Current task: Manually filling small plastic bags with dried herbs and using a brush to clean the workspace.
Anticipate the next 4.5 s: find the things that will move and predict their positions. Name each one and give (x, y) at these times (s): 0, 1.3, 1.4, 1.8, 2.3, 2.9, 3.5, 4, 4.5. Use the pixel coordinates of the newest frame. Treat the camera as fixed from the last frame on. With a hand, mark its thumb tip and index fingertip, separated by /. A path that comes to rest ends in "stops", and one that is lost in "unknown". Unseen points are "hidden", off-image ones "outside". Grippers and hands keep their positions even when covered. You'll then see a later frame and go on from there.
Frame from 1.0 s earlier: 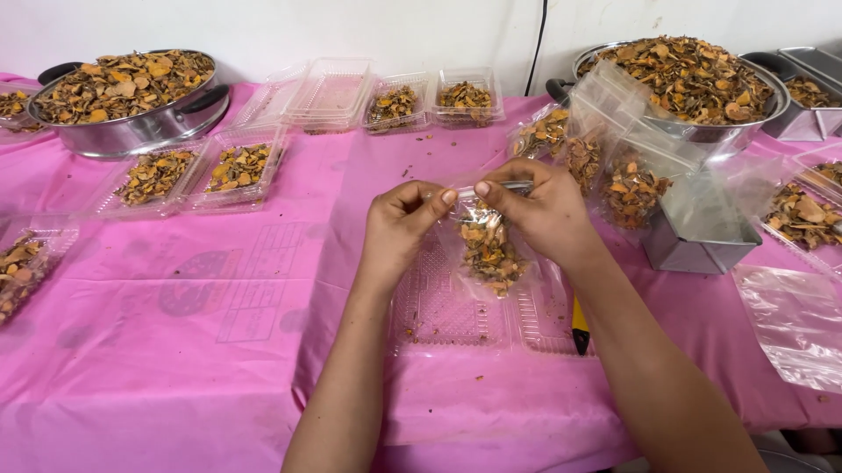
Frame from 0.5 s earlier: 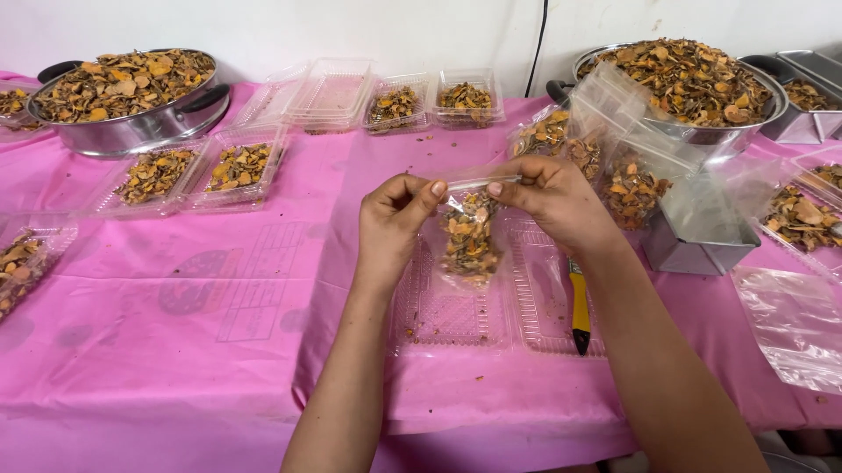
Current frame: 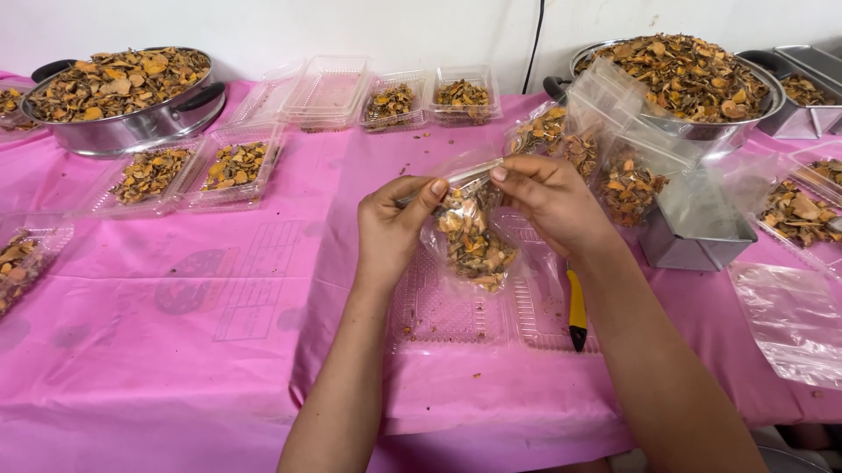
small zip bag of dried herbs: (474, 229) (554, 164) (551, 164) (563, 160) stops
yellow-handled brush: (576, 296) (576, 296) (576, 296) (576, 296) (562, 282) (497, 225) (501, 205) (495, 202) (490, 198)
empty clear clamshell container: (504, 292) (504, 292) (504, 292) (496, 285) (464, 276) (417, 248) (409, 204) (362, 121) (293, 77)
left hand: (452, 186)/(453, 188) (410, 198)/(404, 205) (407, 202)/(401, 207) (408, 247)/(395, 224) (375, 225)/(368, 208) (459, 348)/(443, 294) (385, 238)/(363, 232) (325, 159)/(302, 141) (287, 90)/(250, 78)
right hand: (489, 177)/(482, 175) (571, 148)/(587, 116) (567, 151)/(588, 117) (560, 257)/(581, 239) (551, 282)/(554, 252) (506, 249)/(494, 231) (519, 248)/(509, 227) (513, 259)/(506, 234) (512, 266)/(503, 245)

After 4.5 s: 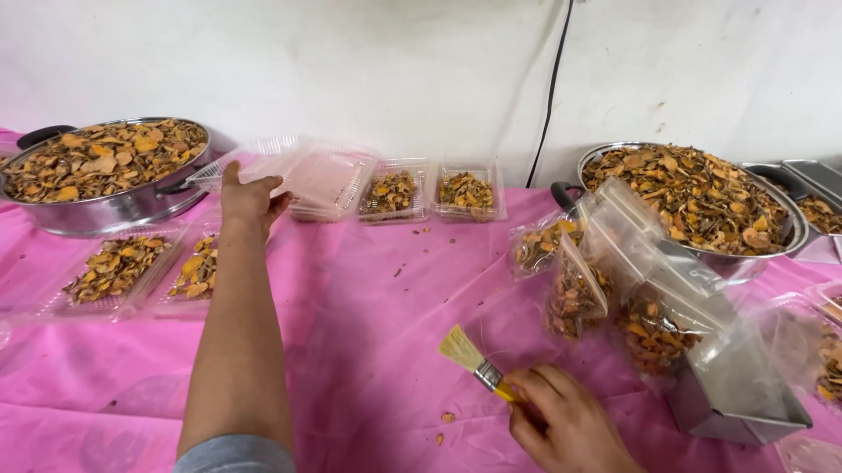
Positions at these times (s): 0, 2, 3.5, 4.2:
yellow-handled brush: (496, 384) (486, 400) (484, 403) (479, 406)
empty clear clamshell container: (287, 171) (303, 168) (348, 185) (331, 189)
stack of empty clear clamshell containers: (303, 194) (304, 179) (350, 200) (333, 204)
left hand: (279, 184)/(241, 168) (280, 164)/(279, 202) (308, 204)/(314, 221) (283, 213)/(289, 213)
right hand: (516, 412)/(506, 384) (507, 426)/(493, 401) (499, 427)/(488, 406) (495, 429)/(485, 408)

